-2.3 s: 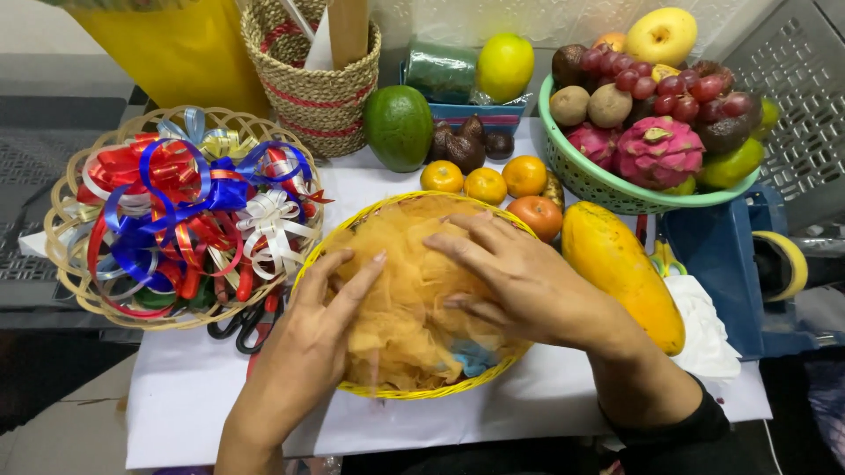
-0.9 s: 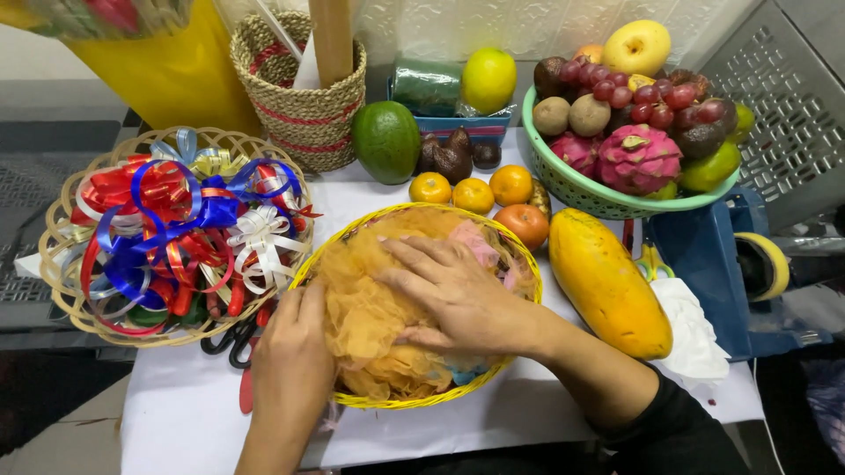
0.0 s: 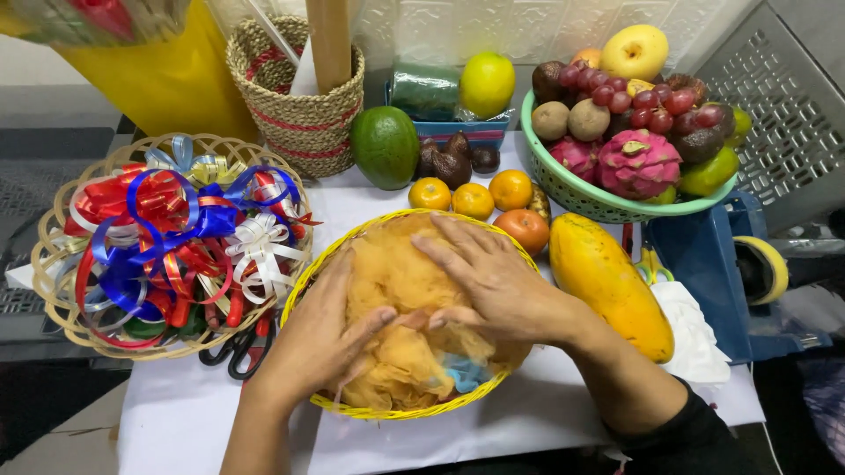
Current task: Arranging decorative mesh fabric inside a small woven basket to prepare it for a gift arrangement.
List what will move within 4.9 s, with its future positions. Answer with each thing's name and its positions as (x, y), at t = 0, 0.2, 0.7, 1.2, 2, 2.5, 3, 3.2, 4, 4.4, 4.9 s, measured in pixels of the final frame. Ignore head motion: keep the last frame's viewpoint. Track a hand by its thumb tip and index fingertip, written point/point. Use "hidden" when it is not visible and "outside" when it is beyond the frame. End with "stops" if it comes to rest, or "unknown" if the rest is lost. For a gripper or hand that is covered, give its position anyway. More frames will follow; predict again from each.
wicker basket of ribbon bows: (172, 245) (172, 245) (172, 245) (172, 245) (172, 245) (172, 245) (172, 245) (172, 245) (148, 233) (134, 225) (28, 220)
left hand: (392, 313)/(356, 247) (362, 299)/(353, 247) (404, 263)/(398, 200) (401, 283)/(404, 232) (394, 261)/(390, 239) (392, 250)/(389, 224) (303, 253)/(263, 185) (94, 289)/(11, 316) (79, 332)/(53, 309) (61, 325)/(33, 296) outside
right hand: (430, 324)/(416, 241) (489, 278)/(457, 240) (455, 253)/(430, 194) (415, 311)/(407, 241) (403, 259)/(396, 237) (397, 244)/(407, 238) (400, 244)/(395, 230) (401, 244)/(398, 231) (398, 241)/(393, 229) stops

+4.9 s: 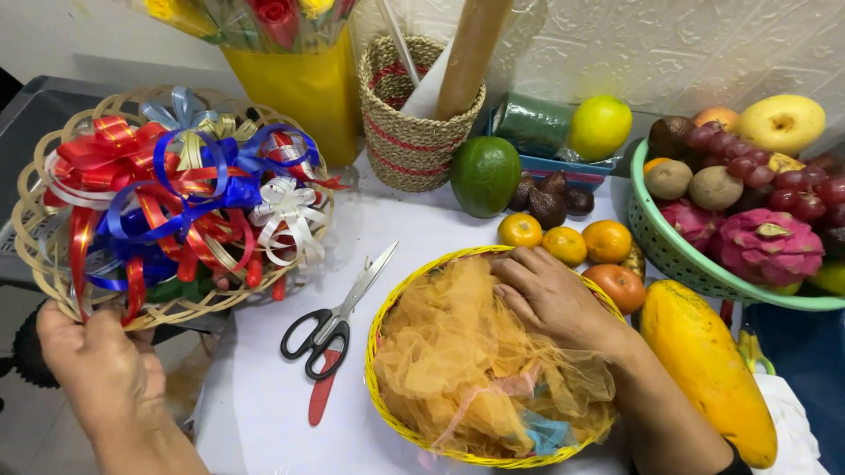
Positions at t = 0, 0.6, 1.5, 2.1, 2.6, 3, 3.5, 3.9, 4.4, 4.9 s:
orange mesh fabric: (482, 363) (481, 363) (478, 360) (478, 360) (481, 354) (455, 336) (474, 323) (486, 333) (480, 330) (478, 328)
yellow woven basket: (494, 358) (494, 358) (494, 358) (494, 358) (489, 358) (465, 337) (468, 330) stops
wicker basket of ribbon bows: (172, 208) (184, 222) (234, 217) (233, 218) (244, 222) stops
small orange: (564, 247) (564, 247) (564, 247) (564, 247) (564, 247) (564, 247) (564, 247) (564, 247) (567, 245) (571, 179)
left hand: (113, 310)/(90, 288) (114, 335)/(93, 290) (179, 304)/(159, 283) (189, 306)/(138, 299) (388, 374)/(372, 327) (352, 331)/(347, 297) (358, 335)/(366, 300) (510, 343)/(513, 293) (494, 335)/(489, 305) (495, 337)/(489, 303)
right hand: (496, 289)/(489, 274) (495, 289)/(489, 274) (495, 288)/(488, 271) (495, 289)/(489, 272) (532, 321)/(515, 271) (489, 302)/(490, 259) (551, 308)/(533, 250) (633, 269)/(604, 228) (563, 270)/(588, 240) (557, 205)/(592, 176)

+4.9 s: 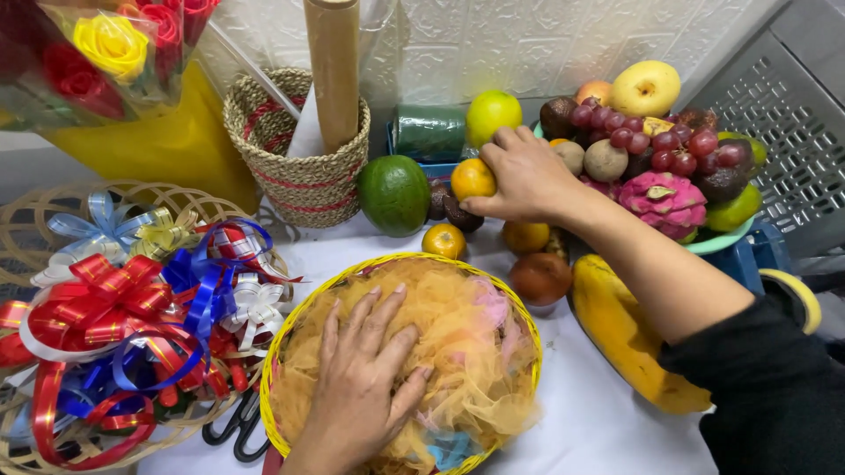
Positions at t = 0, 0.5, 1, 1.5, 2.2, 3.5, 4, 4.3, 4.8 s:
small orange: (473, 181) (447, 173) stops
small orange: (444, 241) (444, 241) (439, 241) (499, 154) (491, 177) (500, 177) stops
larger orange: (526, 235) (526, 235) (526, 235) (526, 235) (526, 235) (513, 216) (765, 67) (739, 110) (755, 101)
right hand: (465, 210)/(492, 173) (441, 200)/(455, 159) (440, 239)/(428, 235) (506, 187)/(505, 134) (492, 206)/(503, 160) (512, 238)/(521, 198) (746, 58)/(780, 43) (733, 93)/(749, 95) (724, 110)/(764, 85)

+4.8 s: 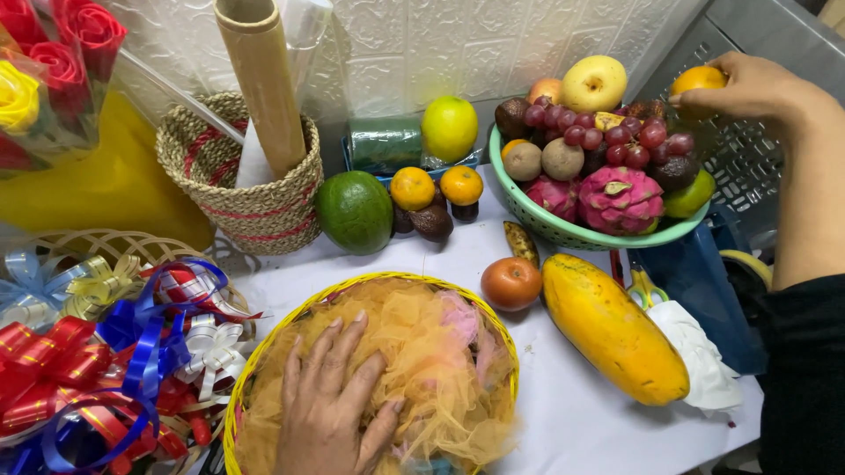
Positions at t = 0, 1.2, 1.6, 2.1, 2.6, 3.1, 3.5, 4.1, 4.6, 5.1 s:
larger orange: (698, 90) (444, 158) (432, 157) (441, 159) stops
round red-orange fruit: (511, 284) (511, 284) (511, 284) (511, 284) (511, 284) (511, 284) (503, 287) (422, 139) (383, 151) (389, 154)
dark brown snake fruit: (432, 222) (432, 222) (432, 222) (432, 222) (432, 222) (432, 222) (432, 222) (432, 222) (432, 222) (453, 236)
right hand: (670, 102)/(705, 74) (458, 184)/(433, 138) (447, 177)/(414, 136) (493, 197)/(491, 190) (483, 226)/(495, 239) (484, 233)/(483, 230) (515, 305)/(497, 277) (423, 179)/(412, 110) (391, 190)/(369, 121) (444, 262)/(442, 250)

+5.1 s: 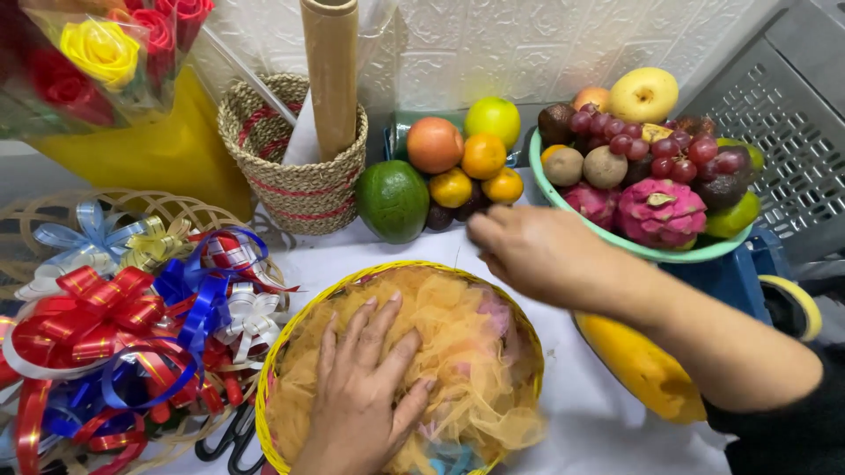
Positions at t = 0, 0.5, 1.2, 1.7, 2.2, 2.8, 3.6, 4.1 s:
orange mesh fabric: (409, 369) (417, 372) (423, 345) (417, 350) (419, 346) (425, 348) (418, 345) (419, 351)
yellow woven basket: (399, 375) (408, 373) (419, 345) (415, 346) (419, 344) stops
dark brown snake fruit: (489, 232) (511, 247) (488, 235) stops
left hand: (430, 383)/(416, 342) (441, 359)/(427, 312) (457, 341)/(431, 286) (429, 332)/(391, 260) (411, 308)/(367, 280) (397, 313)/(380, 278) (448, 396)/(428, 291) (451, 393)/(416, 300)
right hand: (484, 253)/(483, 241) (520, 265)/(518, 246) (515, 250)/(495, 229) (446, 371)/(437, 280) (433, 377)/(416, 276) (445, 370)/(427, 272) (448, 385)/(431, 310) (420, 342)/(409, 268)

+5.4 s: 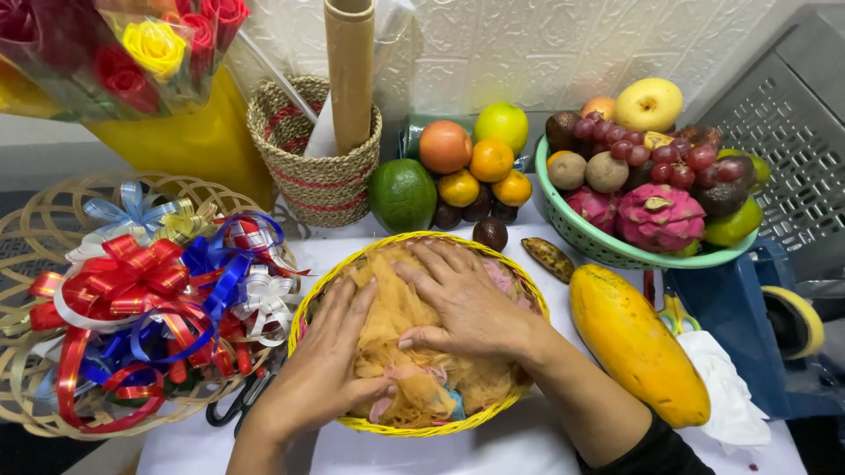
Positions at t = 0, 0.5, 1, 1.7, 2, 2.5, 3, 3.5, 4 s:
left hand: (394, 388)/(373, 286) (394, 385)/(373, 285) (394, 387)/(373, 286) (396, 405)/(368, 283) (416, 380)/(381, 278) (411, 385)/(388, 282) (416, 395)/(391, 290) (417, 394)/(384, 293) (414, 382)/(378, 277)
right hand: (400, 344)/(394, 267) (400, 345)/(393, 265) (401, 345)/(394, 266) (404, 346)/(392, 276) (400, 345)/(391, 276) (426, 392)/(405, 296) (489, 373)/(449, 292) (424, 324)/(406, 246) (398, 329)/(385, 272)

